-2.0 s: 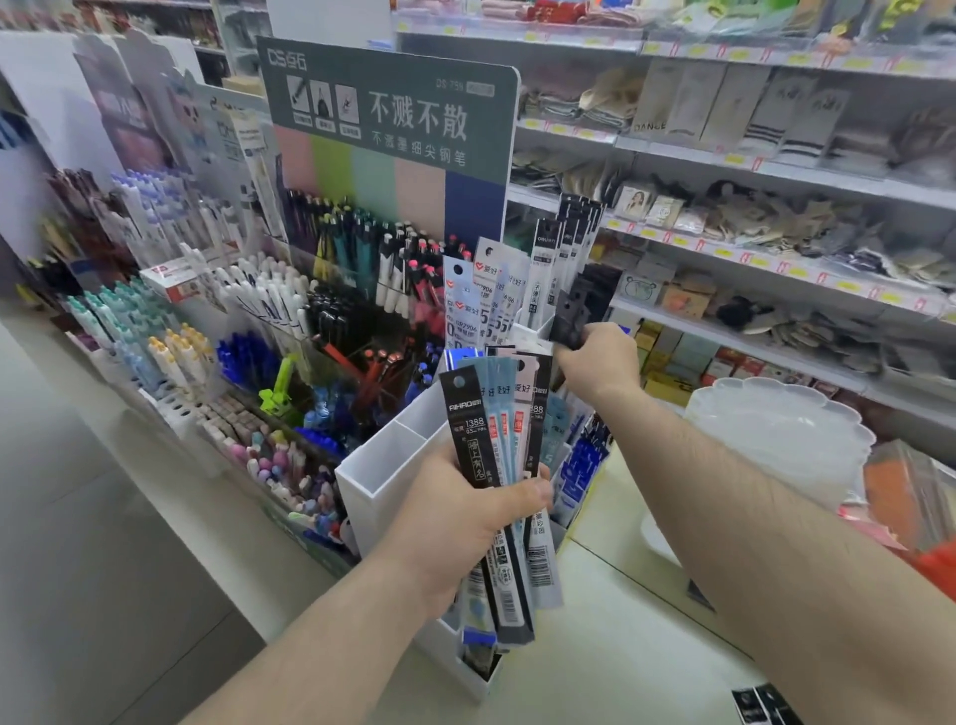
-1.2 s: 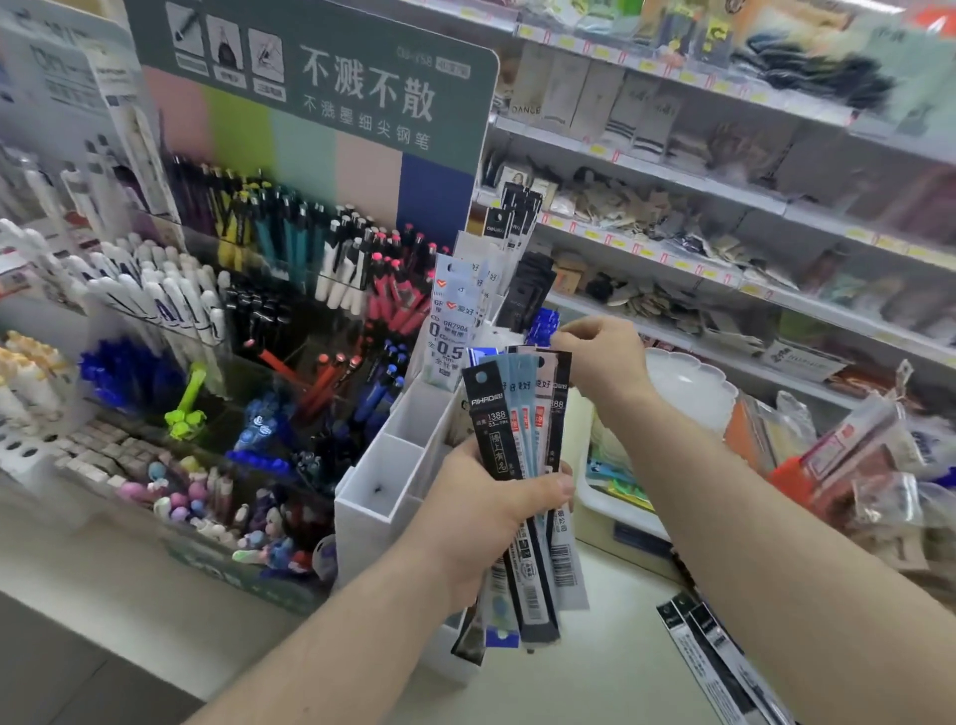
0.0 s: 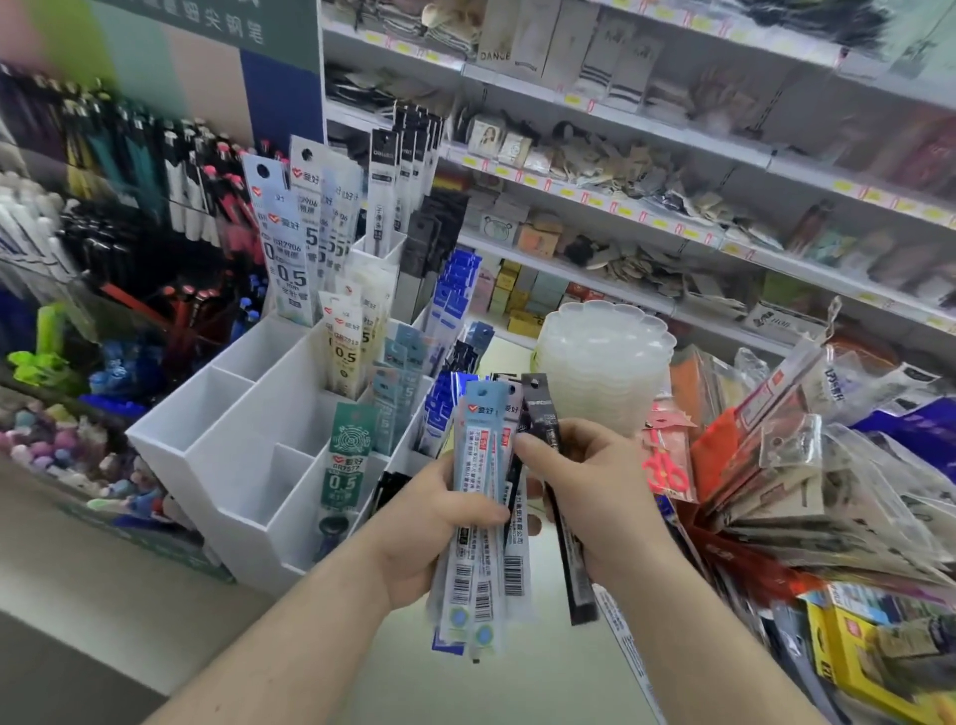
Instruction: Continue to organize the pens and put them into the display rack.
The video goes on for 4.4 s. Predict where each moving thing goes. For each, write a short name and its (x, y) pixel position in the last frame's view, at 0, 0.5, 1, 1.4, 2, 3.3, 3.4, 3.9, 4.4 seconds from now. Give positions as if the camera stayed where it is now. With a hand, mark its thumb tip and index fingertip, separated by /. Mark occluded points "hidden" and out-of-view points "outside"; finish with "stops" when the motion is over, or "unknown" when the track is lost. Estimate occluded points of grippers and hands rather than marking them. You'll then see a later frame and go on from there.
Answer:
bundle of assorted pen refill packs: (478, 516) (437, 508) (466, 514) (466, 517) (459, 493) (344, 383) (338, 386) (375, 421) (432, 472)
black pen refill packs: (560, 501) (535, 488) (529, 498) (572, 490) (524, 472) (454, 235) (436, 242) (425, 244) hidden
light blue and pink refill packs: hidden hidden hidden hidden hidden (347, 375) (345, 378) (386, 416) (443, 468)
left hand: (504, 523)/(519, 469) (460, 509)/(478, 475) (502, 519)/(503, 465) (507, 514)/(503, 481) (511, 513)/(496, 449) (387, 373)/(372, 332) (386, 376)/(371, 335) (420, 417)/(403, 379) (478, 478)/(482, 430)
right hand: (511, 438)/(512, 437) (538, 434)/(534, 438) (506, 432)/(503, 433) (555, 439)/(548, 443) (531, 440)/(514, 432) (446, 239)/(450, 246) (424, 249)/(427, 259) (422, 286)/(434, 294) (415, 438)/(454, 431)

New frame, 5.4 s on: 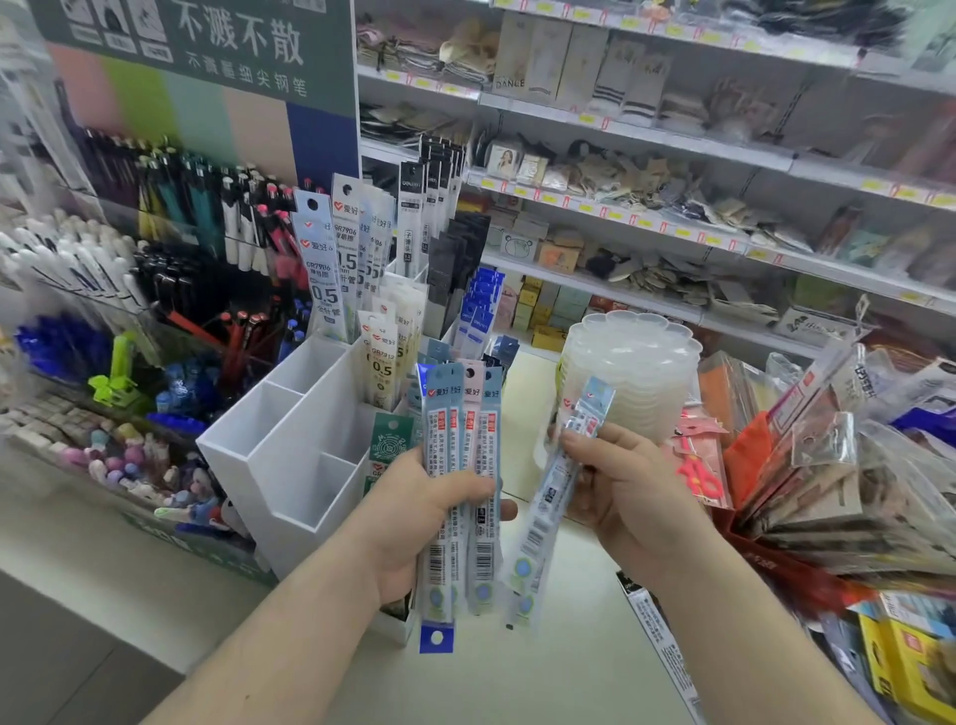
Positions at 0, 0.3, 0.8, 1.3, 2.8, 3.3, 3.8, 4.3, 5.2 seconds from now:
bundle of assorted pen refill packs: (457, 496) (475, 519) (472, 527) (464, 503) (255, 408) (232, 417) (290, 426) (311, 440) (351, 470)
light blue and pink refill packs: (556, 493) (529, 484) (535, 499) (521, 497) (474, 268) (476, 292) (480, 367) (476, 377) (432, 409)
light blue refill packs: hidden hidden hidden hidden (235, 403) (209, 412) (271, 424) (292, 437) (334, 465)
left hand: (490, 490)/(496, 456) (519, 501)/(529, 489) (532, 525)/(545, 489) (517, 517)/(509, 464) (314, 387)/(294, 361) (296, 394)/(288, 374) (349, 411)/(334, 390) (366, 422)/(354, 401) (408, 450)/(377, 426)
right hand: (550, 446)/(542, 437) (545, 445)/(537, 436) (545, 448)/(522, 438) (522, 470)/(527, 471) (478, 289)/(474, 280) (494, 324)/(487, 310) (483, 379)/(475, 374) (470, 386)/(468, 378) (455, 435)/(457, 427)

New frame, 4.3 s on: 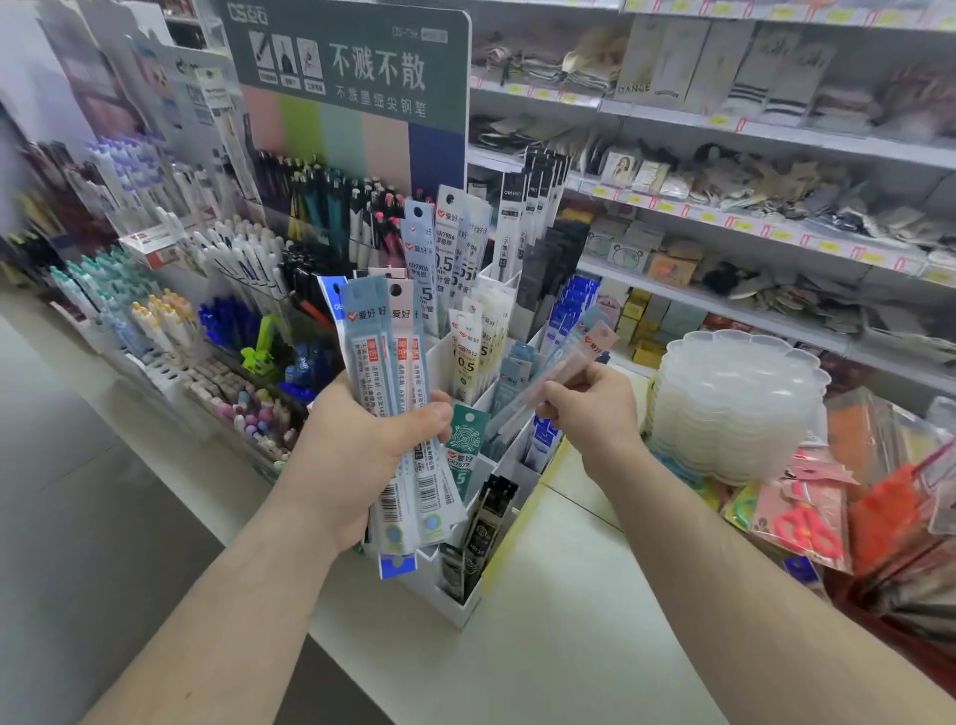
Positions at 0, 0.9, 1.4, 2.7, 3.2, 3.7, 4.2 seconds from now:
bundle of assorted pen refill packs: (394, 419) (426, 452) (534, 493) (530, 488) (537, 496) (526, 491) (523, 502)
light blue and pink refill packs: (553, 381) (505, 407) (505, 407) (505, 407) (505, 407) hidden hidden
light blue refill packs: (379, 414) (412, 444) (534, 489) (595, 492) (599, 506) (577, 489) (587, 499)
light blue and pink refill packs: hidden hidden hidden (553, 480) (546, 480) (539, 480) (535, 489)
left hand: (443, 410)/(434, 389) (478, 441)/(454, 416) (576, 517)/(594, 457) (573, 499)/(574, 449) (590, 505)/(594, 445) (570, 501)/(569, 456) (562, 518)/(569, 470)
right hand: (549, 391)/(548, 383) (528, 436)/(531, 429) (533, 447)/(558, 441) (590, 464)/(581, 455) (581, 494)/(578, 486) (566, 483)/(565, 465) (582, 482)/(572, 480)

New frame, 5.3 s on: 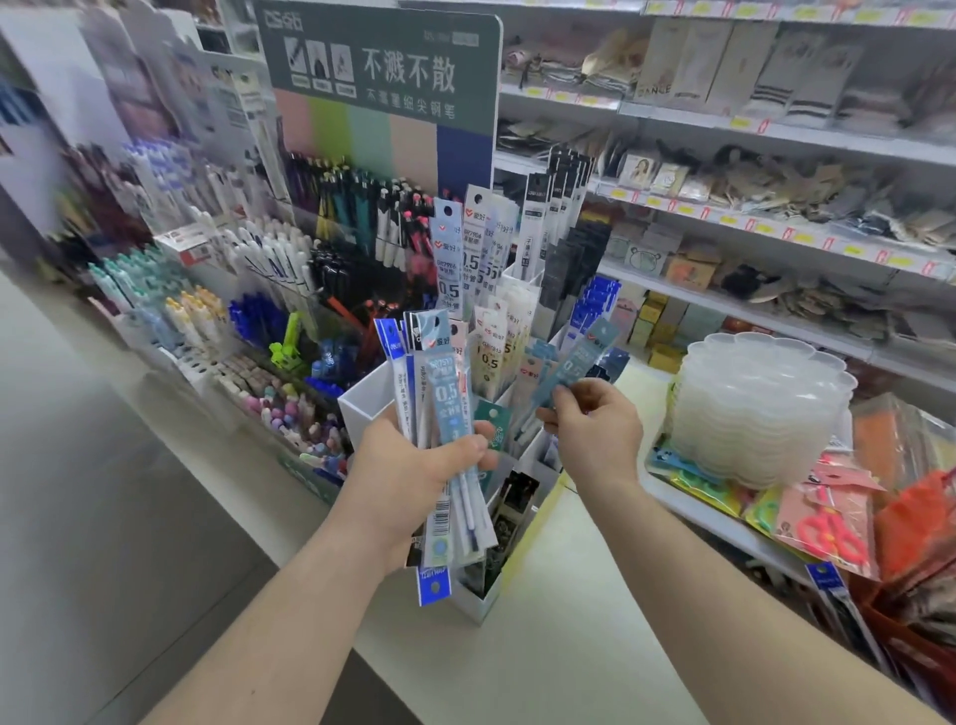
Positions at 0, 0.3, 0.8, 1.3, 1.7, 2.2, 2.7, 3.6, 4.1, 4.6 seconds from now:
bundle of assorted pen refill packs: (444, 451) (451, 459) (507, 480) (517, 488) (531, 484) (518, 492) (501, 488) (432, 465) (436, 468) (446, 466)
light blue refill packs: (560, 386) (526, 408) hidden hidden hidden hidden hidden hidden hidden hidden
light blue and pink refill packs: (456, 445) (467, 461) (539, 471) (595, 475) (595, 492) (607, 512) (570, 510) (548, 395) (529, 406) (518, 417)
black and white Deli refill pack: hidden hidden (497, 461) (537, 472) (555, 472) (524, 473) (519, 476) (441, 447) (447, 449) (456, 447)
left hand: (478, 439)/(470, 404) (492, 447)/(479, 422) (556, 494)/(560, 441) (573, 504)/(576, 452) (580, 502)/(564, 450) (564, 493)/(571, 456) (558, 493)/(547, 458) (476, 454)/(470, 429) (482, 454)/(480, 428) (493, 451)/(488, 426)
right hand: (558, 386)/(554, 395) (519, 431)/(517, 428) (515, 447)/(522, 432) (578, 452)/(575, 455) (589, 466)/(598, 488) (600, 469)/(573, 461) (550, 494)/(540, 489) (536, 393)/(540, 394) (513, 411)/(519, 420) (514, 442)/(508, 437)

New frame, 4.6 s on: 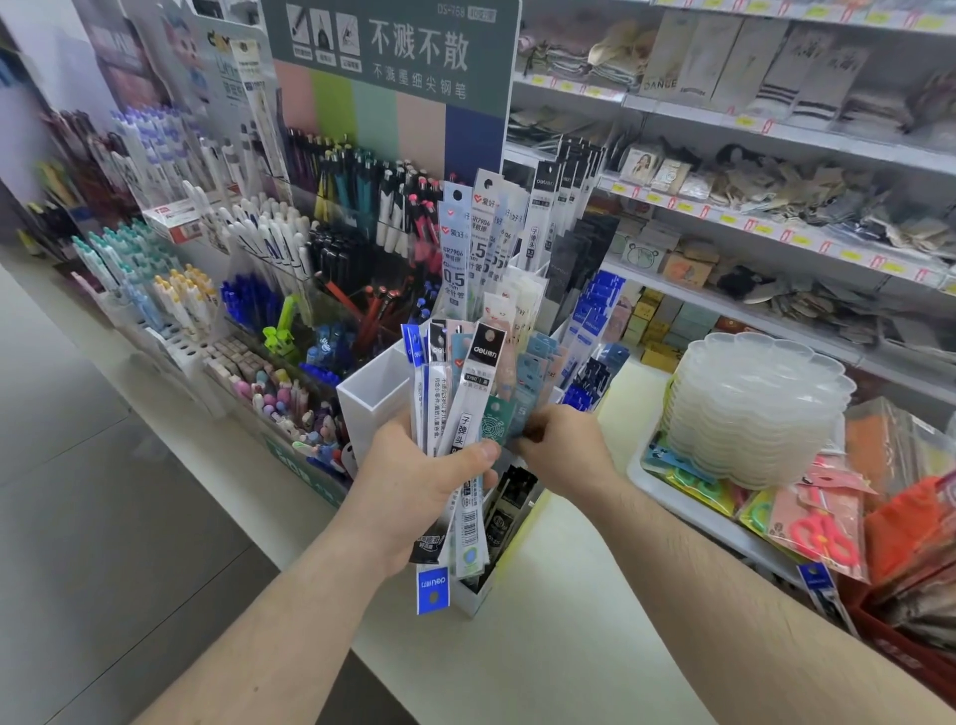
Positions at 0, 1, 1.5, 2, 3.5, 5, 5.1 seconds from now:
bundle of assorted pen refill packs: (448, 460) (465, 458) (496, 407) (455, 347) (550, 430) (515, 502) (516, 498)
light blue and pink refill packs: (518, 411) (531, 394) hidden hidden hidden hidden hidden
black and white Deli refill pack: (459, 441) (479, 443) (536, 391) (583, 279) hidden hidden hidden
light blue and pink refill packs: hidden hidden (522, 395) (486, 328) (591, 418) (665, 439) (665, 440)
pair of black and white Deli refill packs: hidden hidden (498, 379) (443, 336) (548, 407) (597, 489) (620, 484)
left hand: (497, 446)/(492, 420) (517, 450)/(506, 426) (531, 388)/(537, 357) (482, 329)/(482, 287) (575, 409)/(610, 375) (595, 469)/(601, 453) (596, 468)/(603, 457)
right hand: (514, 436)/(507, 431) (540, 399)/(537, 399) (540, 358)/(543, 364) (585, 257)/(586, 261) (563, 363)/(561, 351) (603, 374)/(603, 372) (596, 387)/(603, 373)

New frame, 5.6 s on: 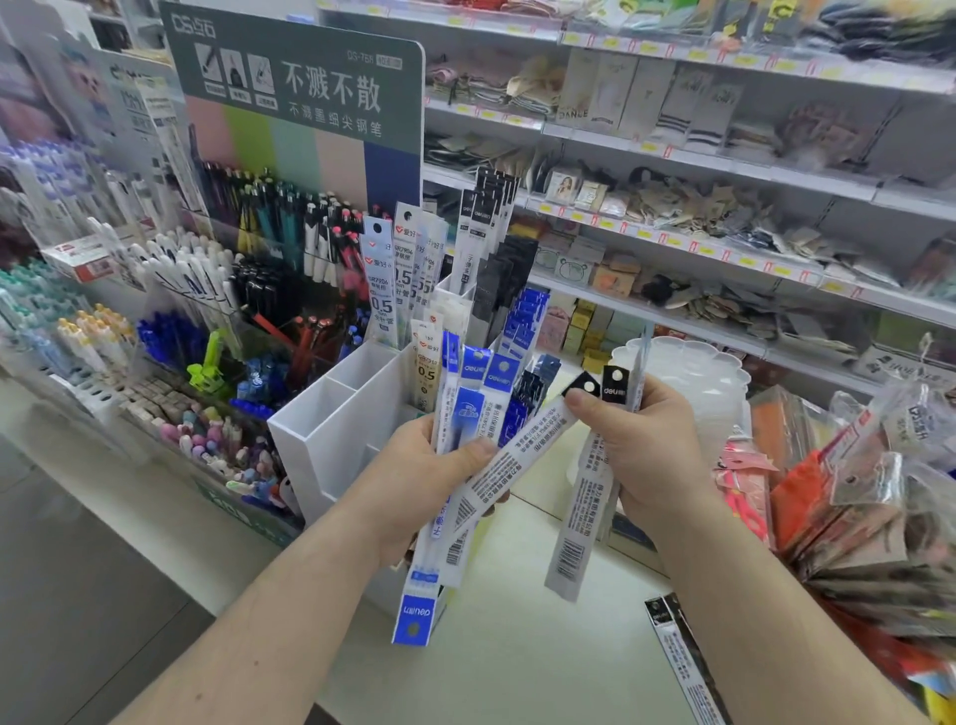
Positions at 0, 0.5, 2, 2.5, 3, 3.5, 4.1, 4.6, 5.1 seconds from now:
bundle of assorted pen refill packs: (448, 486) (472, 456) (465, 465) (443, 464) (417, 429) (352, 372) (357, 378) (387, 392) (446, 434)
light blue and pink refill packs: (627, 426) (641, 403) (610, 444) (616, 432) (561, 392) (547, 178) (478, 212) (488, 212) (543, 380)
pair of black and white Deli refill packs: (560, 466) (591, 455) (528, 428) (528, 416) (497, 386) (495, 221) hidden hidden hidden
left hand: (494, 443)/(494, 443) (543, 458)/(523, 421) (524, 456)/(518, 434) (511, 433)/(491, 418) (473, 409)/(468, 393) (400, 333)/(386, 330) (401, 333)/(389, 329) (406, 331)/(420, 356) (505, 390)/(491, 407)
right hand: (564, 396)/(583, 391) (575, 379)/(594, 371) (548, 378)/(550, 409) (553, 394)/(569, 410) (496, 363)/(520, 383) (511, 202)/(512, 217) (471, 241)/(484, 254) (461, 242)/(488, 254) (520, 364)/(481, 342)

